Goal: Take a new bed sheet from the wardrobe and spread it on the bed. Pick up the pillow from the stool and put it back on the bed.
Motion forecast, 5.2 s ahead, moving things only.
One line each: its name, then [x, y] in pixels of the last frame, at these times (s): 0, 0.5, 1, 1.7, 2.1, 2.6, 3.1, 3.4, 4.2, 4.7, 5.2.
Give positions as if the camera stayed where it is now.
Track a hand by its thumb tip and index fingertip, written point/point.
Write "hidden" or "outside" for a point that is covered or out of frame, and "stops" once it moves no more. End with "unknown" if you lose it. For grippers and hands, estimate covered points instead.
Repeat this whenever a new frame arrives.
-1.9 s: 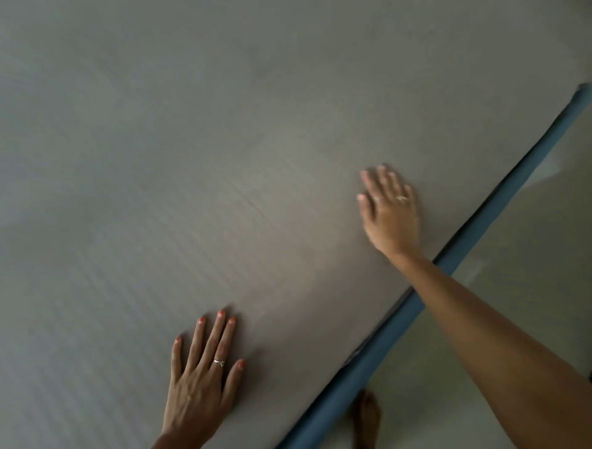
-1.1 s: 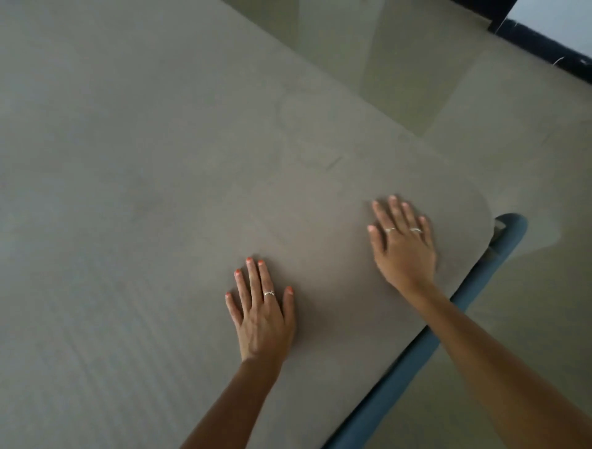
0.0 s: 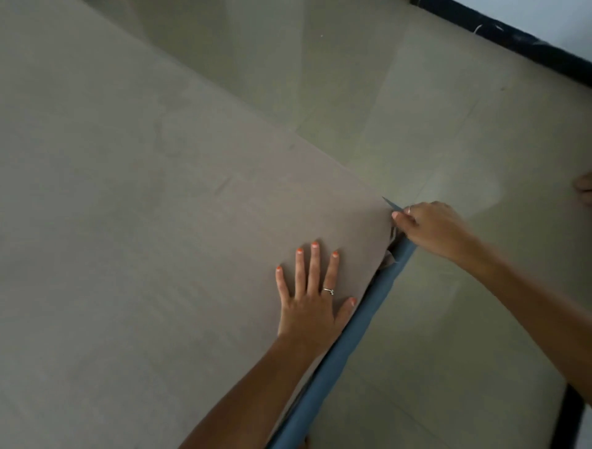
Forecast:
left hand: [348, 299]/[328, 257] [344, 295]/[324, 252] [359, 285]/[329, 246] [271, 276]/[247, 257] [288, 436]/[260, 411] unknown
right hand: [390, 211]/[400, 225] [381, 246]/[383, 247] [314, 153]/[318, 150] [259, 188]/[258, 166] [286, 376]/[263, 344] outside unknown

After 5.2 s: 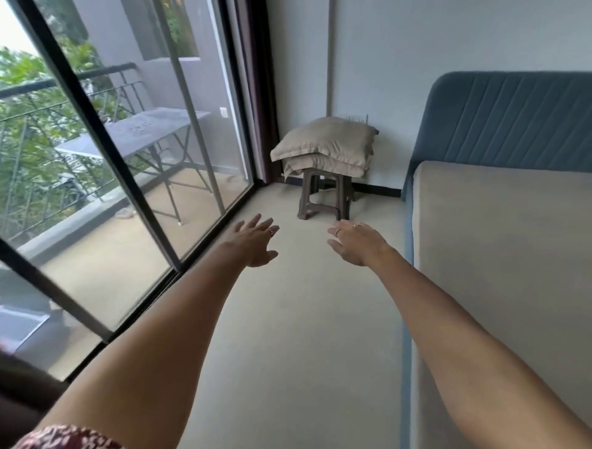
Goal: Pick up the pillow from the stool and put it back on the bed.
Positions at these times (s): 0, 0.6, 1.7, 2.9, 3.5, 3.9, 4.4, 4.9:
taupe pillow: [327, 140] [327, 140] [327, 140] [329, 135] [337, 114] [353, 116] [389, 126] [440, 130]
left hand: [275, 251]/[277, 222] [323, 173]/[326, 158] [322, 109]/[320, 103] [308, 134]/[305, 147] [320, 114]/[313, 126] [335, 102]/[328, 109] [388, 98]/[380, 106] [456, 101]/[447, 107]
right hand: [331, 239]/[331, 228] [359, 162]/[360, 168] [342, 108]/[344, 112] [326, 118]/[331, 124] [349, 100]/[354, 99] [381, 99]/[382, 108] [436, 116]/[432, 123] [483, 136]/[479, 140]

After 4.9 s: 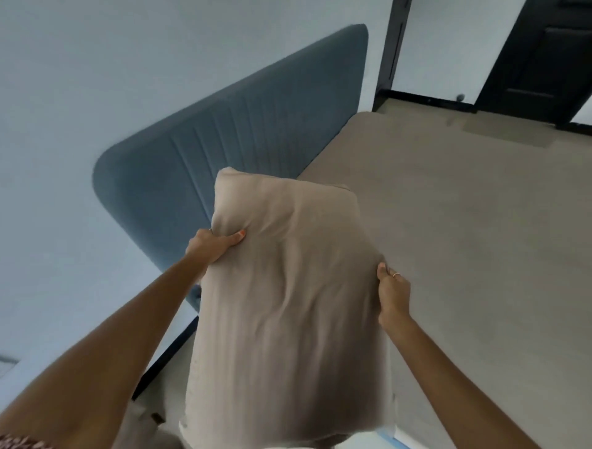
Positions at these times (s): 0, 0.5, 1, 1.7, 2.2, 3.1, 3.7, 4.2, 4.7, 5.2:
taupe pillow: [291, 305] [290, 260] [299, 255] [301, 258] [302, 256] [305, 224] stops
left hand: [247, 229]/[219, 236] [280, 168]/[261, 171] [273, 216]/[261, 207] [248, 230]/[238, 233] [251, 235]/[241, 231] [29, 429]/outside outside outside outside outside
right hand: [379, 265]/[369, 269] [362, 226]/[354, 225] [320, 226]/[340, 243] [305, 242]/[312, 274] [313, 248]/[323, 251] [139, 307]/[126, 292] outside outside outside [68, 406]/[107, 382]

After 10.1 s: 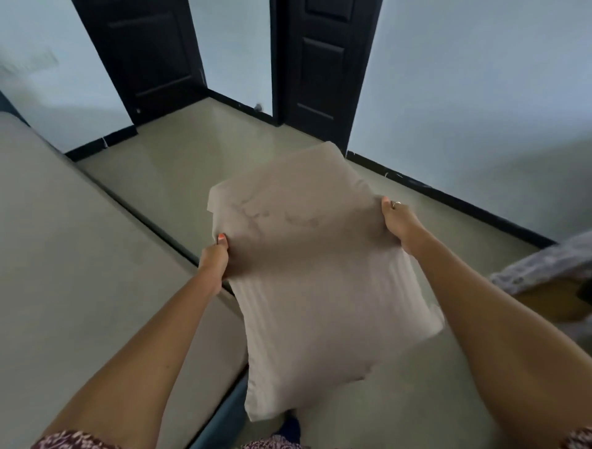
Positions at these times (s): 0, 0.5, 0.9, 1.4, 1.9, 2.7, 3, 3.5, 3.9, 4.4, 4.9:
taupe pillow: [319, 278] [308, 184] [291, 143] [238, 120] [175, 85] [58, 70] [11, 74] outside outside outside outside
left hand: [223, 233]/[228, 249] [229, 160]/[232, 178] [224, 135]/[228, 151] [173, 116]/[178, 132] [110, 83]/[117, 97] [3, 81]/[16, 95] outside outside outside outside outside
right hand: [386, 196]/[376, 212] [338, 118]/[334, 132] [302, 87]/[301, 101] [234, 64]/[236, 78] [164, 35]/[168, 49] [23, 25]/[32, 38] outside outside outside outside outside

